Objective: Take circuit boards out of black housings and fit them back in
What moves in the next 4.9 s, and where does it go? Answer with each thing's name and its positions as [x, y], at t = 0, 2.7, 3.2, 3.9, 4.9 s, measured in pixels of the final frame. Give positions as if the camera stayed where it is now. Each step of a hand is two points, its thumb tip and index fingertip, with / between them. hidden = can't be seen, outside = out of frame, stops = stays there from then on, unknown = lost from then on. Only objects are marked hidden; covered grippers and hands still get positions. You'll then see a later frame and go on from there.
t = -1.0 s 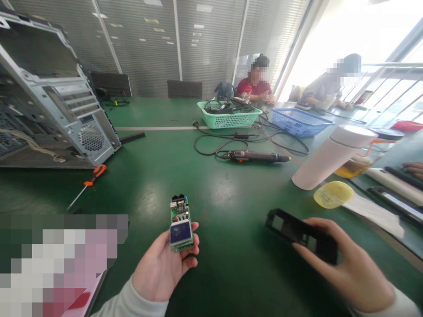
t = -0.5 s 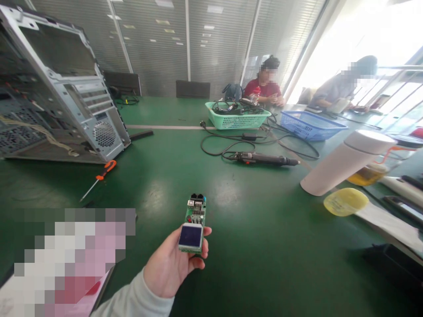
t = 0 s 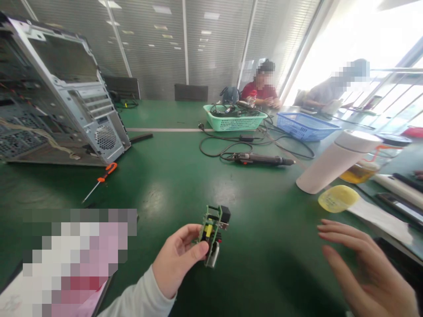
green circuit board with small screen: [213, 235] [308, 244] [217, 232] [225, 246] [222, 241]
black plastic housing: [405, 262] [310, 250] [222, 235] [230, 242] [227, 240]
left hand: [212, 244]/[208, 234] [203, 244]/[209, 232] [203, 242]/[202, 222] [202, 246]/[206, 249] [200, 251]/[207, 234]
right hand: [314, 247]/[308, 238] [316, 261]/[315, 235] [238, 241]/[235, 211] [248, 217]/[242, 246] [230, 256]/[228, 229]

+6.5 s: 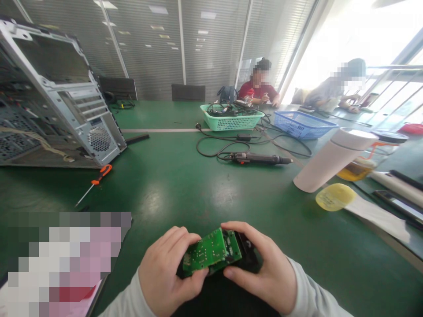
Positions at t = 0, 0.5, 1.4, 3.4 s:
green circuit board with small screen: [210, 252] [185, 219] [193, 225] [201, 240]
black plastic housing: [235, 252] [238, 219] [248, 231] hidden
left hand: [200, 259]/[201, 246] [183, 219]/[200, 233] [186, 228]/[197, 232] [188, 229]/[203, 244]
right hand: [225, 269]/[220, 230] [241, 223]/[249, 212] [245, 213]/[229, 221] [316, 226]/[299, 199]

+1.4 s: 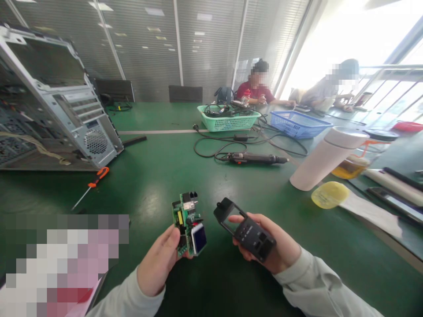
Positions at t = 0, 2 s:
green circuit board with small screen: [189, 225] [197, 240]
left hand: [182, 229]/[194, 233] [184, 230]/[199, 244]
right hand: [241, 212]/[226, 221] [308, 223]/[293, 197]

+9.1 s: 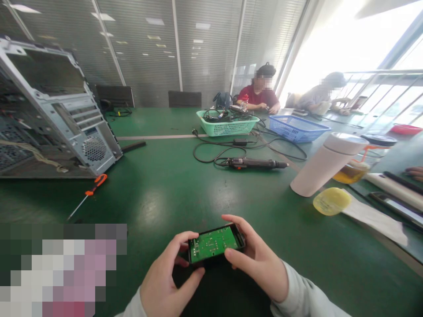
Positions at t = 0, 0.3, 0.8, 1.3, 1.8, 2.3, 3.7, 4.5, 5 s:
green circuit board with small screen: [213, 244] [214, 248] [216, 249] [215, 251] [214, 250] [215, 250] [211, 249] [208, 273] [197, 248]
black plastic housing: [217, 245] [218, 249] [219, 250] [219, 252] [218, 252] [219, 252] [218, 257] [228, 273] [224, 270]
left hand: [194, 263]/[196, 239] [195, 263]/[197, 244] [196, 258]/[201, 248] [195, 256]/[197, 248] [194, 257]/[200, 247] [195, 257]/[198, 248] [192, 252]/[195, 249] [213, 299]/[206, 259] [183, 245]/[187, 237]
right hand: [223, 251]/[221, 219] [221, 262]/[221, 227] [223, 260]/[223, 233] [222, 260]/[221, 233] [221, 262]/[222, 232] [220, 260]/[222, 232] [220, 259]/[221, 234] [219, 278]/[215, 250] [222, 265]/[220, 230]

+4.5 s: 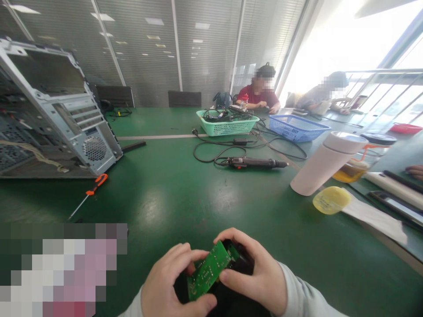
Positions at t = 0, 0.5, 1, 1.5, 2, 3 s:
green circuit board with small screen: [208, 271] [197, 246] [174, 240] [169, 232] stops
black plastic housing: [228, 271] [224, 268] [227, 241] [228, 240] [231, 233] [229, 241]
left hand: [214, 296]/[207, 257] [184, 243]/[188, 236] [169, 235]/[182, 240] [166, 231]/[181, 233] [166, 229]/[184, 231] [167, 229]/[184, 231]
right hand: [220, 276]/[215, 248] [222, 263]/[220, 229] [226, 257]/[239, 232] [236, 256]/[243, 231] [247, 218]/[227, 231] [240, 220]/[213, 251]

